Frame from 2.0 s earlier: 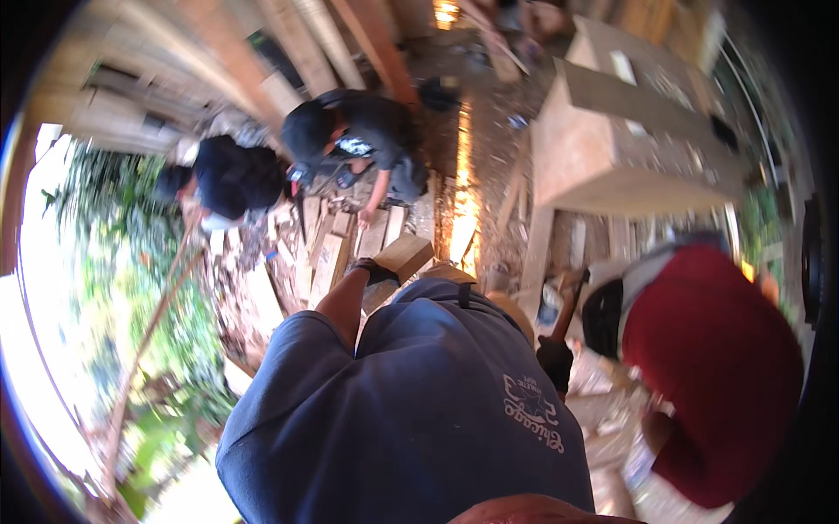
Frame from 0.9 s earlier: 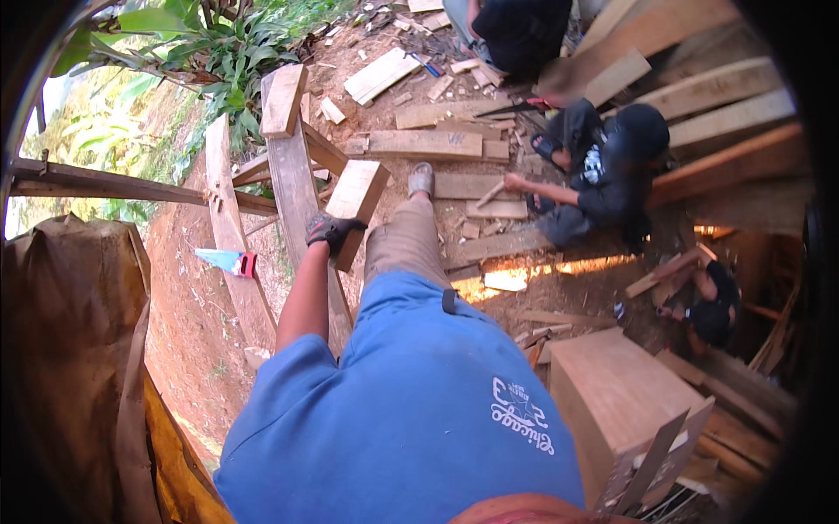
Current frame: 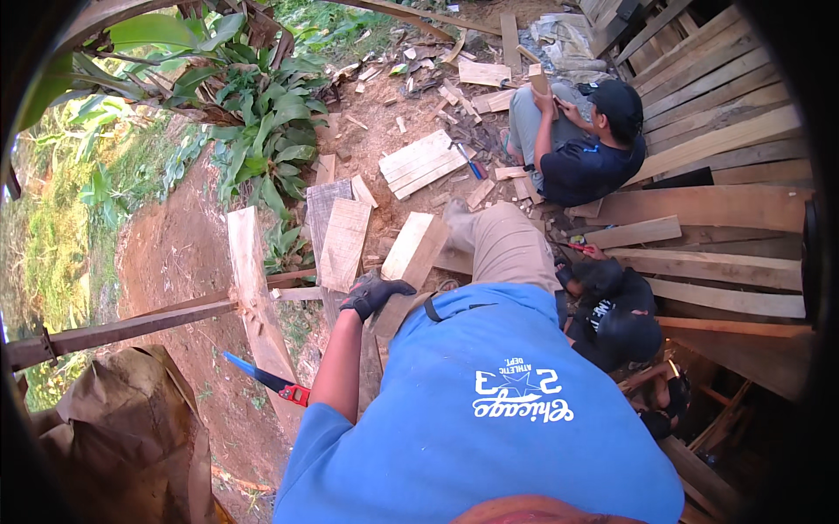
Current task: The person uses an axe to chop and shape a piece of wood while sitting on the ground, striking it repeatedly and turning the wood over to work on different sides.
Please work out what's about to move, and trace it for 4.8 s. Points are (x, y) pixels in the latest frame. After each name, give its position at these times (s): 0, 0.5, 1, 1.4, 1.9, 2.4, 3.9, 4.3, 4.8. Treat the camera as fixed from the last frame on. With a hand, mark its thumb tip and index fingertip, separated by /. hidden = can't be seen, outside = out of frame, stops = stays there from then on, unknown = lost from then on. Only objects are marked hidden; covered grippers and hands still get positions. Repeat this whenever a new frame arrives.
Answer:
thick wooden block: (408, 269) (406, 144) (420, 52) (441, 56) (434, 48) (428, 50) (487, 158) (482, 148) (483, 143)
wooden-handled axe: hidden hidden (518, 197) (443, 213) hidden hidden (439, 196) (419, 157) (430, 160)
left hand: (412, 292)/(392, 284) (407, 156)/(385, 156) (418, 59)/(402, 55) (429, 56)/(425, 52) (420, 43)/(426, 39) (413, 48)/(419, 40) (473, 137)/(503, 146) (473, 132)/(499, 141) (474, 126)/(496, 133)
right hand: (575, 328)/(579, 332) (545, 247)/(553, 252) (505, 210)/(506, 217) (421, 203)/(416, 203) (364, 127)/(359, 126) (370, 130)/(365, 131) (436, 189)/(428, 200) (419, 150)/(410, 152) (428, 150)/(420, 151)

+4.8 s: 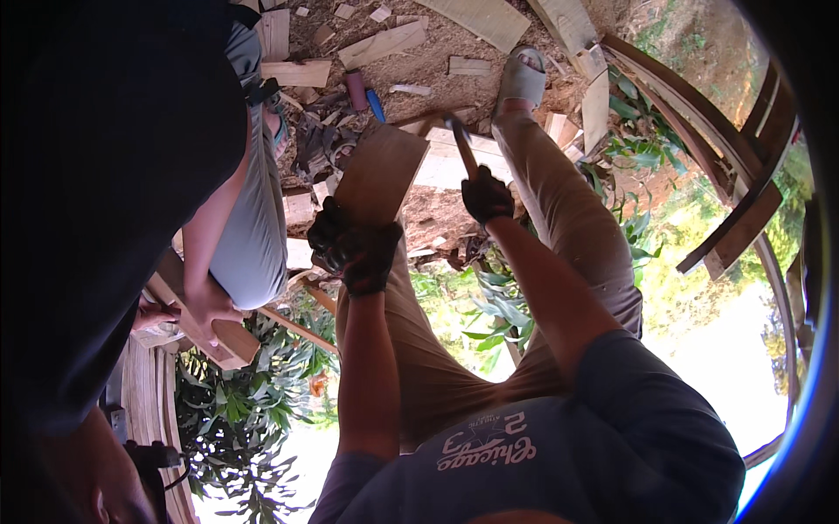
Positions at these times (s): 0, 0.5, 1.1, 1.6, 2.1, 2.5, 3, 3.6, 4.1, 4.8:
thick wooden block: (376, 183) (384, 178) (383, 164) (417, 170) (443, 119) (490, 29) stops
wooden-handled axe: (468, 157) (455, 161) (464, 158) (526, 46) outside outside outside (551, 1) outside outside
left hand: (392, 230)/(334, 201) (395, 225)/(336, 193) (398, 208)/(345, 176) (417, 214)/(378, 178) (420, 165)/(391, 107) (463, 45)/outside (348, 22)/(290, 36) (314, 13)/(282, 29) (304, 21)/(273, 33) (300, 9)/(266, 29)
right hand: (469, 181)/(480, 180) (464, 183)/(469, 180) (467, 181)/(475, 178) (518, 72)/(537, 80) (551, 3)/(573, 7) (538, 7)/(561, 6) (539, 11)/(562, 6) (538, 8)/(562, 4) (539, 8)/(563, 6) (548, 3)/(561, 5)

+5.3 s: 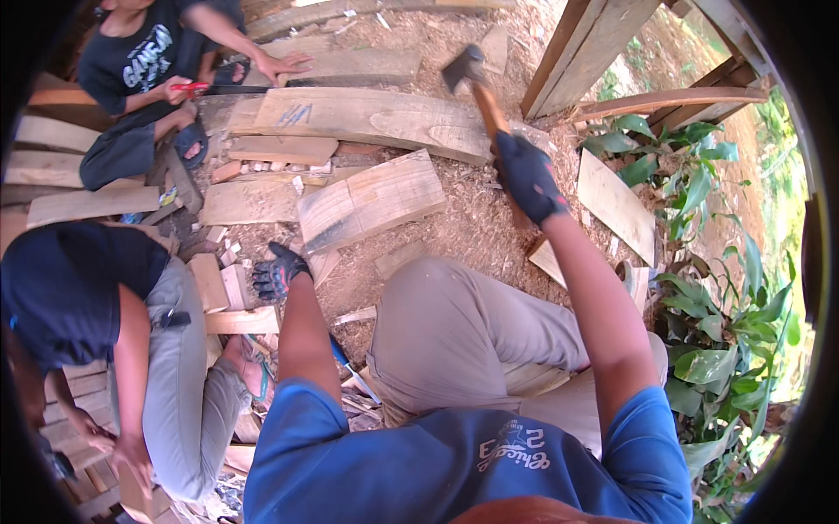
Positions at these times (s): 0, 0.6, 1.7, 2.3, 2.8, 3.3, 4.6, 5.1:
thick wooden block: (371, 202) (364, 200) (344, 227) (383, 208) (366, 206) (360, 206) (363, 199) (378, 194)
wooden-handled axe: (488, 107) (677, 336) (572, 294) (592, 293) (486, 259) (450, 214) (422, 206) (445, 216)
left hand: (271, 244)/(254, 267) (322, 194)/(290, 200) (377, 175)/(367, 137) (380, 210)/(325, 178) (318, 198)/(317, 215) (315, 184)/(300, 199) (307, 199)/(307, 194) (357, 165)/(347, 183)
right hand: (499, 134)/(498, 157) (660, 364)/(657, 364) (563, 334)/(566, 332) (582, 331)/(580, 330) (492, 305)/(504, 299) (445, 248)/(459, 245) (432, 241)/(450, 239) (447, 254)/(464, 247)

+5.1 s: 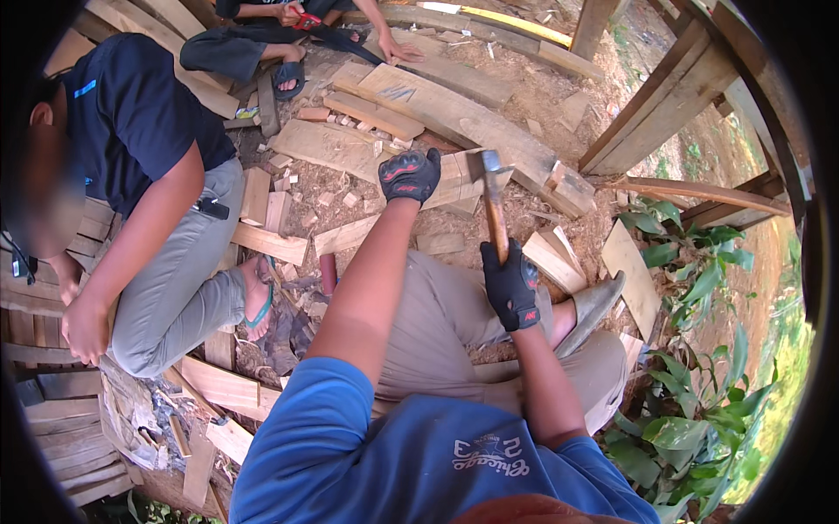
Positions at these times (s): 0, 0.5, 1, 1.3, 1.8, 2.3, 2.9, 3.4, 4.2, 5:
wooden-handled axe: (496, 214) (497, 191) (484, 199) (533, 182) (505, 197) (486, 201) (486, 203) (554, 178) (522, 179) (524, 178)
left hand: (435, 151)/(418, 164) (432, 150)/(418, 165) (396, 157)/(394, 167) (394, 159)/(389, 170) (394, 159)/(389, 171) (389, 159)/(384, 171) (392, 160)/(388, 174) (389, 161)/(386, 174) (390, 163)/(390, 176) (408, 160)/(401, 173)
right hand: (488, 244)/(500, 247) (488, 225)/(503, 229) (481, 229)/(495, 235) (504, 222)/(520, 226) (495, 230)/(511, 235) (480, 234)/(499, 240) (486, 232)/(502, 240) (508, 222)/(522, 225) (493, 225)/(509, 223) (504, 224)/(517, 237)

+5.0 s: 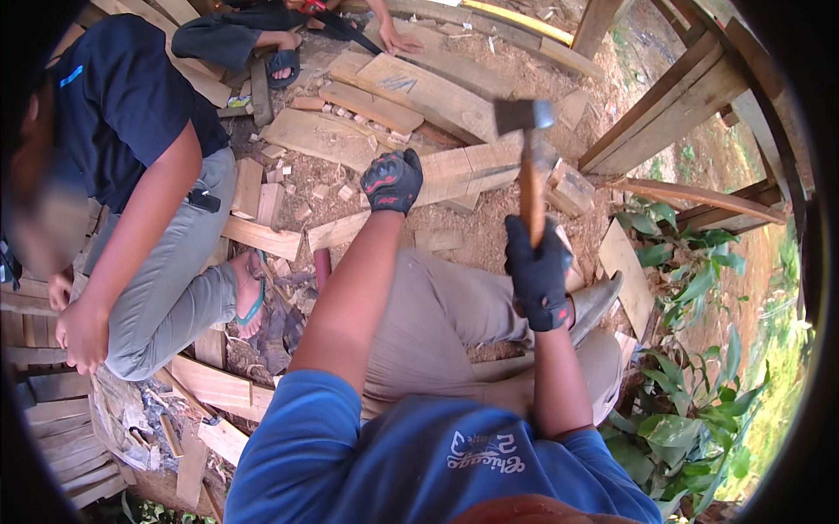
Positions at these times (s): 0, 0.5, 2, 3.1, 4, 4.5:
wooden-handled axe: (531, 177) (503, 196) (563, 176) (496, 198) (596, 158) (512, 189)
right hand: (510, 223)/(522, 236) (496, 233)/(510, 242) (528, 220)/(534, 229) (489, 233)/(506, 245) (549, 202)/(554, 211) (504, 229)/(522, 237)

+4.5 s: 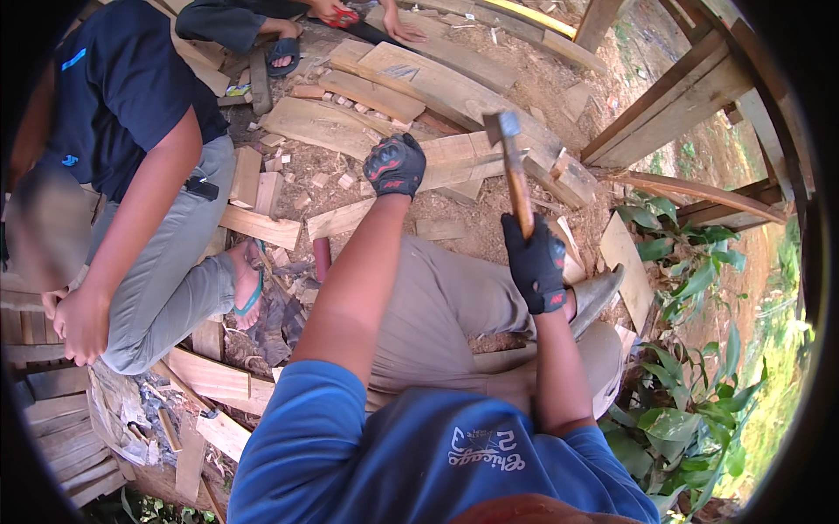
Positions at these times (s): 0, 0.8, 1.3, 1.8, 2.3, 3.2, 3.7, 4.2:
thick wooden block: (454, 159) (455, 159) (456, 156) (454, 158) (458, 157) (453, 156) (428, 131) (425, 121)
wooden-handled axe: (515, 178) (593, 156) (522, 175) (501, 191) (545, 173) (532, 216) (518, 245) (505, 249)
left hand: (408, 136)/(402, 150) (406, 137)/(400, 150) (404, 135)/(398, 148) (406, 133)/(400, 145) (409, 135)/(402, 146) (436, 170)/(413, 148) (444, 126)/(424, 72) (468, 97)/(430, 65)
right hand: (507, 218)/(524, 227) (551, 200)/(549, 211) (508, 213)/(523, 226) (493, 223)/(509, 235) (518, 205)/(531, 211) (521, 245)/(526, 258) (510, 278)/(510, 290) (499, 278)/(504, 290)

